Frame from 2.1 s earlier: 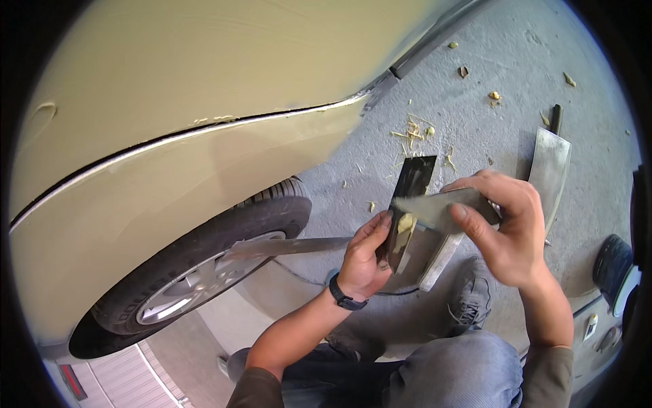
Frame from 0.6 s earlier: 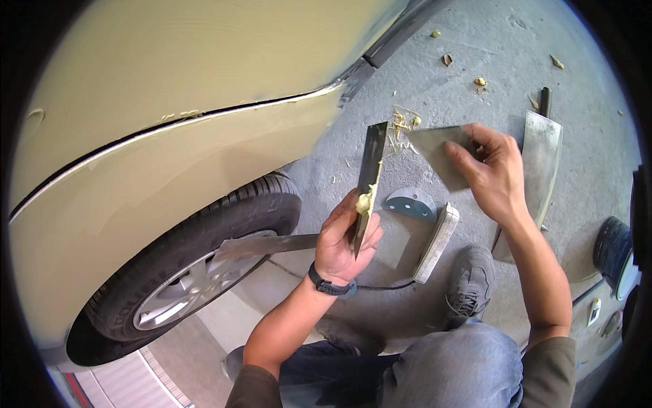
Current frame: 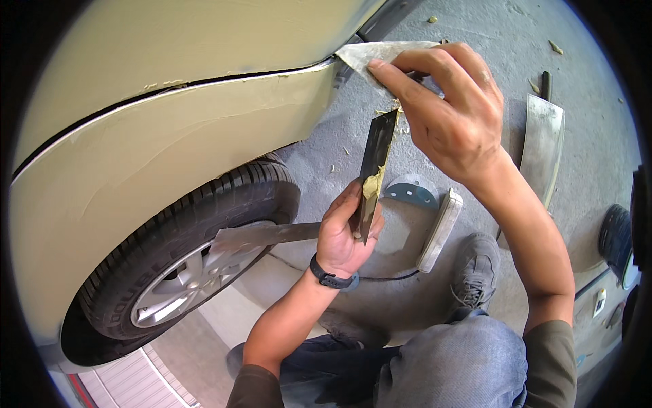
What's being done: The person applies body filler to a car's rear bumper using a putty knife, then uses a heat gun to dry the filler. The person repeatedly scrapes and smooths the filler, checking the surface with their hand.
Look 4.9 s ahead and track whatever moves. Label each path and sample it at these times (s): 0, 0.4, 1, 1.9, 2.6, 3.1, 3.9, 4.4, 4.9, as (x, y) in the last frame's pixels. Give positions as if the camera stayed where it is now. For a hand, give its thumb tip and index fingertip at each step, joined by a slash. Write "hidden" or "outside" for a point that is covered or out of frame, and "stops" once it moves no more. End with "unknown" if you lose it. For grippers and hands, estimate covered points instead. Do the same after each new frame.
dark rectangular metal scraper plate: (375, 173) (373, 176) (364, 166) (381, 192) (388, 182) (368, 167) (379, 177) (384, 177) (383, 190)
triangular metal putty knife: (385, 61) (364, 80) (428, 126) (336, 82) (362, 70) (455, 101) (342, 78) (359, 67) (344, 74)
left hand: (352, 190)/(373, 178) (351, 187)/(372, 176) (346, 186)/(362, 174) (363, 198)/(375, 189) (367, 192)/(383, 183) (348, 181)/(370, 172) (357, 192)/(373, 181) (361, 192)/(377, 182) (366, 186)/(380, 184)
right hand: (408, 87)/(382, 68) (405, 108)/(375, 84) (452, 155)/(429, 132) (390, 100)/(358, 76) (406, 95)/(382, 76) (457, 105)/(455, 89) (390, 88)/(365, 72) (394, 80)/(374, 63) (383, 89)/(361, 68)

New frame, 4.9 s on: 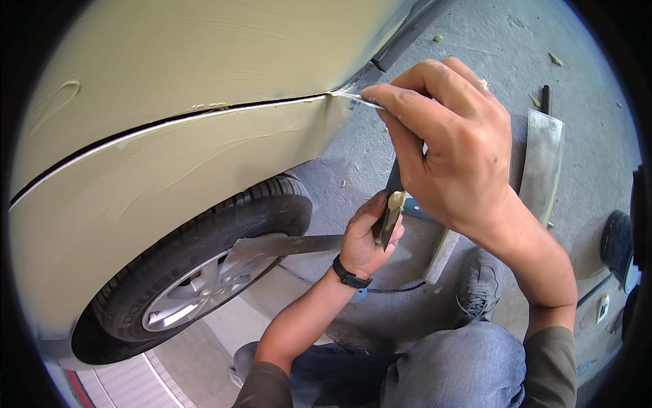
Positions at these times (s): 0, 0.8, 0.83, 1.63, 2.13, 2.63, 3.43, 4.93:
dark rectangular metal scraper plate: (392, 204) (400, 188) (387, 188) (392, 201) (395, 208) (387, 180) (352, 223) (332, 254)
triangular metal putty knife: (361, 100) (448, 178) (447, 178) (320, 132) (378, 100) (444, 175) (372, 113) (314, 127)
left hand: (376, 200)/(389, 198) (374, 204)/(395, 192) (371, 203)/(391, 194) (389, 196)/(410, 178) (380, 206)/(394, 205) (370, 198)/(389, 187) (337, 235)/(346, 237) (319, 254)/(336, 251)
right hand: (394, 114)/(376, 96) (460, 232)/(440, 204) (462, 224)/(442, 196) (380, 178)/(348, 127) (411, 131)/(394, 104) (439, 177)/(438, 181) (367, 136)/(368, 106) (345, 171)/(314, 133)

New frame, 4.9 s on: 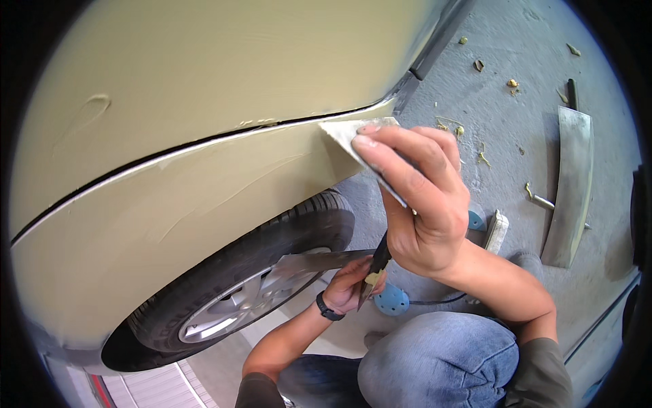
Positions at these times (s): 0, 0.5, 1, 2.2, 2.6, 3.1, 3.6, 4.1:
dark rectangular metal scraper plate: (376, 267) (395, 252) (463, 202) (495, 189) (472, 173) (435, 218) (448, 219) (480, 337)
triangular metal putty knife: (359, 141) (471, 155) (536, 225) (535, 186) (524, 220) (478, 134) (522, 240) (541, 304)
left hand: (362, 268)/(380, 264) (375, 257)/(391, 259) (431, 209)/(448, 205) (470, 200)/(480, 192) (454, 190)/(458, 177) (419, 224)/(428, 218) (427, 220)/(440, 215) (446, 369)/(515, 285)
right hand: (391, 185)/(360, 148) (461, 173)/(461, 133) (532, 202)/(545, 144) (544, 234)/(522, 214) (538, 240)/(524, 219) (469, 123)/(472, 124) (505, 231)/(522, 223) (547, 293)/(566, 283)

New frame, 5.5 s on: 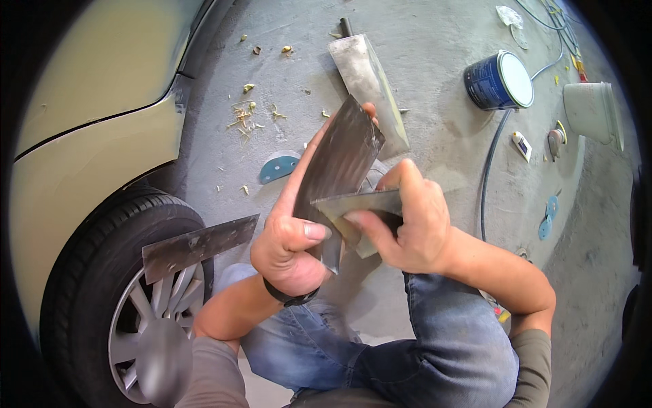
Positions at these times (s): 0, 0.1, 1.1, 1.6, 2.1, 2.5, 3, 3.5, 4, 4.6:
dark rectangular metal scraper plate: (338, 171) (331, 164) (343, 190) (324, 195) (332, 194) (333, 163) (332, 182) (352, 228) (358, 204) (292, 144)
triangular metal putty knife: (357, 212) (356, 215) (438, 159) (448, 182) (421, 169) (346, 229) (416, 147) (456, 176) (425, 138) (386, 131)
left hand: (326, 239)/(349, 118) (313, 219)/(342, 109) (285, 224)/(341, 144) (266, 220)/(316, 162) (277, 224)/(322, 156) (300, 206)/(336, 126) (300, 224)/(326, 117) (285, 215)/(352, 140) (345, 186)/(371, 148) (271, 126)/(284, 117)
right hand: (355, 214)/(381, 180) (350, 220)/(375, 183) (419, 167)/(436, 129) (432, 195)/(445, 161) (409, 176)/(434, 148) (345, 223)/(368, 187) (393, 129)/(412, 113) (458, 181)/(445, 166) (439, 109)/(447, 83) (381, 159)/(409, 89)

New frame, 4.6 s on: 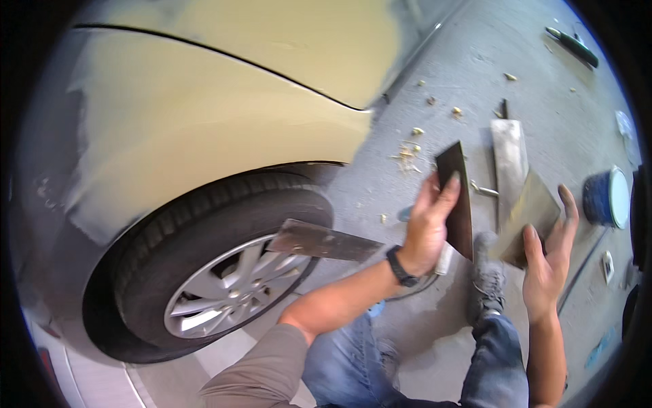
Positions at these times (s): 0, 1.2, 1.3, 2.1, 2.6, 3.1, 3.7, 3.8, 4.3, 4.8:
dark rectangular metal scraper plate: (456, 200) (482, 227) (479, 216) (457, 196) (453, 193) (465, 214) (503, 270) (501, 259) (466, 233) (473, 244)
triangular metal putty knife: (528, 219) (492, 259) (494, 250) (510, 242) (504, 242) (510, 248) (546, 250) (540, 259) (492, 284) (481, 317)
left hand: (450, 179)/(455, 175) (484, 230)/(469, 198) (481, 224)/(466, 194) (465, 195)/(455, 175) (460, 190)/(453, 173) (475, 211)/(469, 181) (510, 266)/(505, 236) (508, 252)/(500, 224) (483, 222)/(477, 200) (470, 239)/(480, 212)
right hand: (518, 239)/(550, 192) (482, 267)/(487, 264) (479, 265)/(486, 266) (488, 250)/(484, 238) (483, 250)/(481, 240) (502, 264)/(499, 251) (564, 237)/(521, 224) (546, 250)/(500, 233) (508, 258)/(490, 212) (492, 297)/(498, 289)

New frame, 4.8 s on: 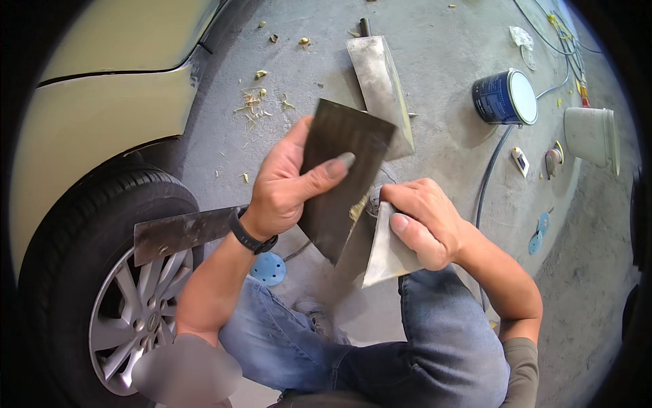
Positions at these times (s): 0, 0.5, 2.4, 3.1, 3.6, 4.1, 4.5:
dark rectangular metal scraper plate: (343, 175) (352, 173) (307, 164) (367, 192) (516, 112) (523, 118) hidden
triangular metal putty knife: (389, 253) (393, 268) (342, 172) (377, 175) (518, 102) (527, 125) hidden
left hand: (336, 171)/(342, 134) (359, 177)/(361, 143) (291, 141)/(299, 117) (372, 197)/(368, 167) (333, 177)/(330, 151) (343, 38)/(328, 20) (333, 22)/(322, 4)
right hand: (393, 227)/(397, 216) (406, 222)/(416, 216) (395, 178)/(377, 158) (386, 172)/(381, 161) (526, 96)/(531, 94) (507, 32)/(509, 31) outside

